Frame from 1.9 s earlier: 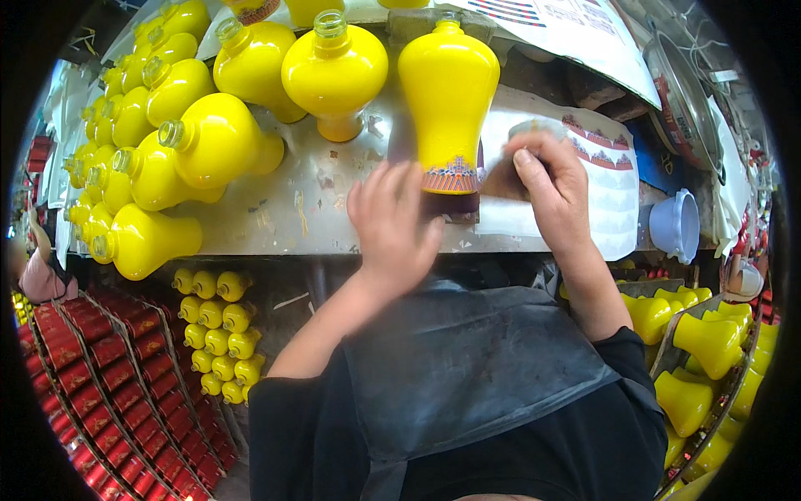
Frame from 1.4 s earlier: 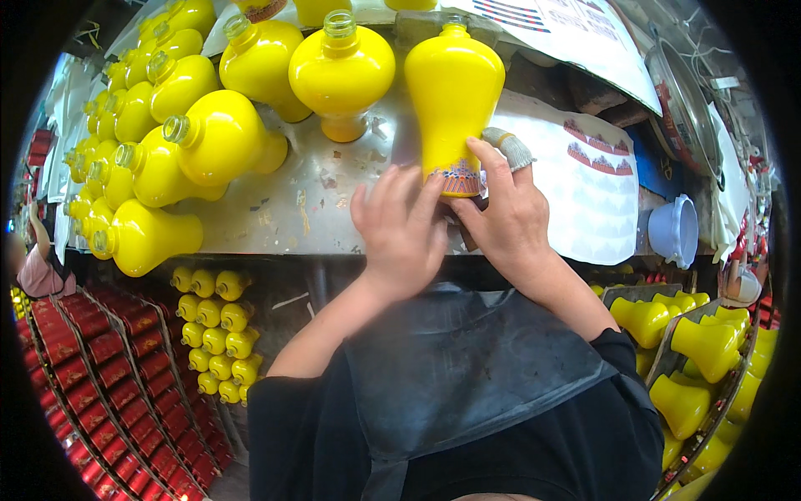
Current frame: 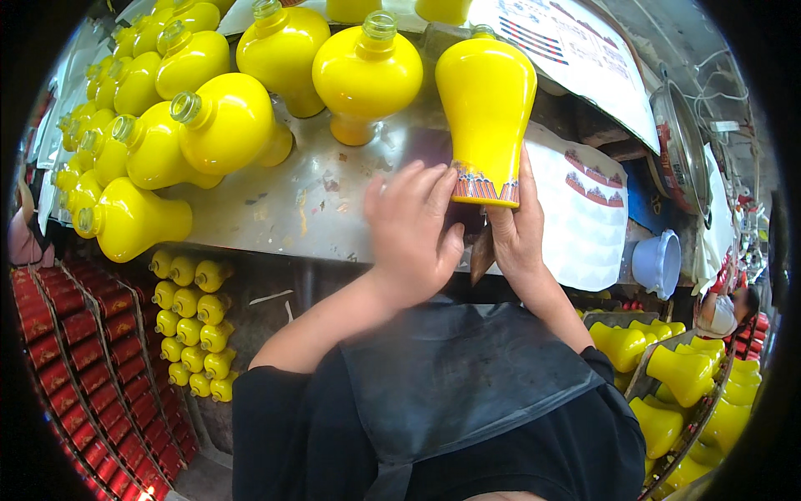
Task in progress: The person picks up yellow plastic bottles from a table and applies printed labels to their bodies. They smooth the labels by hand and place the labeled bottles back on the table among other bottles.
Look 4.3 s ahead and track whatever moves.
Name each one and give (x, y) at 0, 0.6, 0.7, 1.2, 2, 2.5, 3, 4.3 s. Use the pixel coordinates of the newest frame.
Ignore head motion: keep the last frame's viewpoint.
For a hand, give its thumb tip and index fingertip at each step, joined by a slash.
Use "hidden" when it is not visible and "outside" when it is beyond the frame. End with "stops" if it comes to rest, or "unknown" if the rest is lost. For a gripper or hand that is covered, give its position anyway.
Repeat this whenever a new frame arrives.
yellow vase-shaped bottle: (486, 110) (488, 110) (488, 111) (479, 109) (464, 113) stops
flat brown scraper: (482, 254) (485, 257) (485, 258) (492, 246) (518, 256) (514, 261) (509, 264) (515, 254)
red and blue patterned decal strip: (476, 187) (486, 185) (484, 186) (480, 189) (468, 197) (468, 201) (464, 204) (474, 194)
left hand: (451, 226)/(448, 171) (464, 230)/(457, 170) (465, 231)/(459, 175) (456, 204)/(474, 156) (440, 199)/(428, 127) (455, 193)/(423, 134) (457, 192)/(422, 134) (438, 180)/(422, 133)
right hand: (488, 191)/(513, 140) (499, 194)/(510, 145) (496, 193)/(509, 143) (484, 198)/(507, 138) (498, 193)/(481, 190) (490, 205)/(493, 197) (482, 211)/(479, 199) (501, 192)/(504, 172)

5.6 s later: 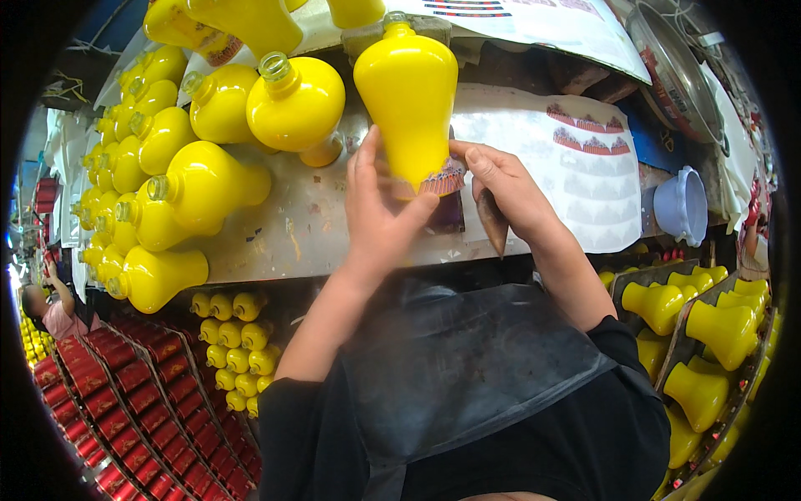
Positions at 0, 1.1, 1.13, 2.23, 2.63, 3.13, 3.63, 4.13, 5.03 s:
flat brown scraper: (492, 223) (489, 223) (489, 226) (484, 244) (472, 245) (473, 245) (482, 239) (480, 239) (407, 188)
red and blue patterned decal strip: (443, 180) (435, 184) (431, 184) (422, 187) (418, 184) (417, 185) (422, 187) (420, 186) (415, 189)
left hand: (433, 197)/(377, 130) (439, 196)/(386, 122) (439, 198)/(385, 123) (405, 199)/(375, 134) (401, 186)/(376, 132) (403, 186)/(376, 132) (407, 189)/(377, 132) (421, 195)/(374, 131) (425, 204)/(380, 134)
right hand: (459, 157)/(445, 144) (453, 171)/(444, 158) (454, 170)/(446, 156) (451, 174)/(444, 140) (425, 182)/(442, 133) (426, 183)/(442, 134) (436, 176)/(440, 131) (447, 166)/(443, 134) (446, 186)/(411, 155)

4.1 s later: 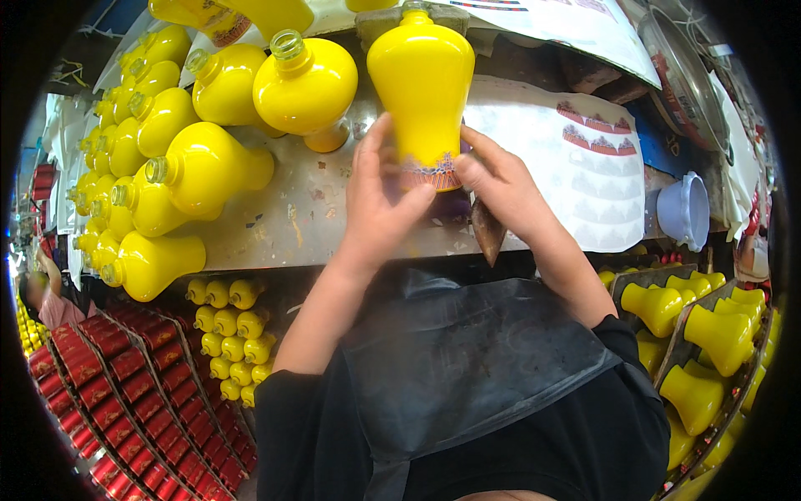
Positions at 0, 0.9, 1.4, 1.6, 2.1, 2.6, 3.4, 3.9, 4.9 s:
flat brown scraper: (488, 232) (419, 176) (459, 167) (477, 141) (457, 194) (456, 200) (470, 186) (478, 178) (473, 201)
red and blue patterned decal strip: (429, 175) (424, 178) (421, 179) (427, 174) (419, 175) (410, 176) (417, 176) (421, 175) (428, 171)
left hand: (430, 185)/(384, 117) (433, 194)/(389, 121) (428, 192)/(384, 122) (428, 191)/(380, 121) (428, 177)/(418, 111) (416, 175)/(401, 107) (430, 179)/(374, 110) (435, 181)/(400, 105) (428, 181)/(408, 110)
right hand: (458, 156)/(454, 124) (459, 176)/(426, 142) (476, 163)/(474, 129) (483, 159)/(487, 124) (468, 186)/(472, 154) (468, 181)/(469, 155) (442, 157)/(436, 142) (485, 168)/(485, 142) (483, 177)/(481, 161)

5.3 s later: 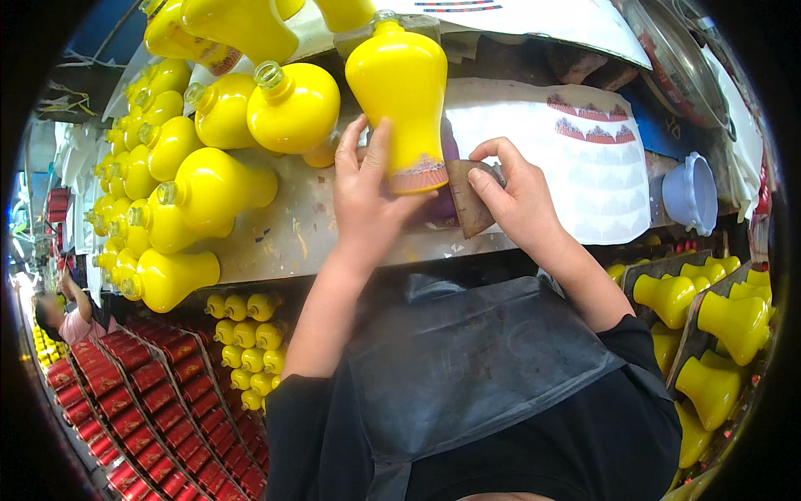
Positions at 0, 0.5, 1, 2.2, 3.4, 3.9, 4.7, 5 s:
yellow vase-shaped bottle: (400, 103) (401, 103) (402, 103) (394, 100) (382, 93) (382, 91) (397, 106) (404, 111)
flat brown scraper: (471, 198) (460, 201) (430, 139) (431, 142) (422, 136) (394, 138) hidden hidden
red and blue patterned decal strip: (418, 177) (413, 180) (419, 179) (414, 179) (378, 172) (386, 176) (404, 187) (415, 186)
left hand: (419, 182)/(389, 114) (423, 186)/(391, 120) (434, 185)/(379, 113) (417, 185)/(351, 111) (349, 187)/(375, 136) (383, 180)/(381, 121) (420, 189)/(368, 127) (419, 189)/(373, 125)
right hand: (475, 171)/(477, 154) (464, 173)/(468, 157) (439, 150)/(434, 131) (458, 148)/(444, 122) (421, 156)/(428, 125) (413, 141)/(398, 110) (443, 208)/(434, 199) (456, 194)/(449, 182)

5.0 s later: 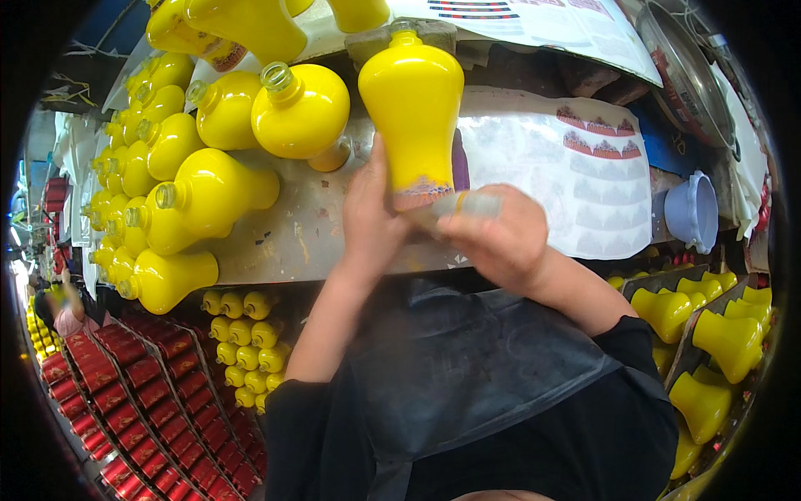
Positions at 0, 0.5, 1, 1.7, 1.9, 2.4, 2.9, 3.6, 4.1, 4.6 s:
yellow vase-shaped bottle: (413, 118) (419, 117) (423, 113) (402, 117) (402, 112) (404, 132) (409, 135) (416, 125) stops
flat brown scraper: hidden hidden (451, 196) (454, 132) (516, 109) (555, 79) (567, 87) (584, 99) hidden hidden
red and blue patterned decal strip: (421, 195) (442, 190) (432, 191) (419, 191) (418, 194) (426, 210) (422, 216) (425, 208) stops
clear label with Chinese characters: hidden hidden hidden hidden hidden (548, 1) (546, 4) (539, 27) (419, 63) (419, 93)
left hand: (424, 198)/(381, 132) (439, 195)/(392, 132) (439, 192)/(394, 132) (433, 196)/(374, 128) (409, 189)/(352, 118) (409, 159)/(351, 107) (408, 161)/(369, 111) (416, 140)/(383, 92) (416, 136)/(376, 92) (409, 107)/(398, 85)
right hand: (464, 207)/(458, 196) (463, 230)/(449, 215) (467, 201)/(469, 176) (470, 139)/(477, 116) (527, 95)/(521, 86) (548, 27)/(542, 18) (564, 58)/(552, 36) (564, 44)/(559, 40) (454, 117)/(452, 93) (447, 195)/(455, 197)

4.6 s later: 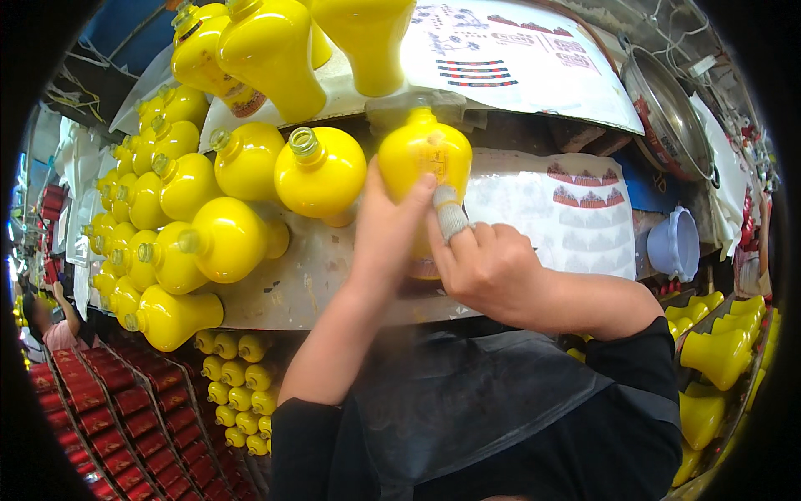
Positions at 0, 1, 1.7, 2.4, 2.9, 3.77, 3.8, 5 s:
yellow vase-shaped bottle: (322, 173) (336, 175) outside (455, 6) (450, 51) (450, 51) (450, 51) hidden
flat brown scraper: hidden (486, 225) (526, 240) (543, 241) (481, 230) (494, 244) (498, 248) (486, 275)
clear label with Chinese characters: (433, 163) (431, 172) (450, 174) (450, 174) (433, 178) stops
left hand: (422, 173)/(409, 149) (327, 149)/(305, 126) unknown
right hand: (454, 254)/(461, 257) (443, 171)/(422, 133) (506, 174)/(497, 160) (522, 179)/(514, 172) (442, 151)/(451, 126) (463, 171)/(467, 120) (463, 180)/(467, 128) (453, 214)/(475, 145)

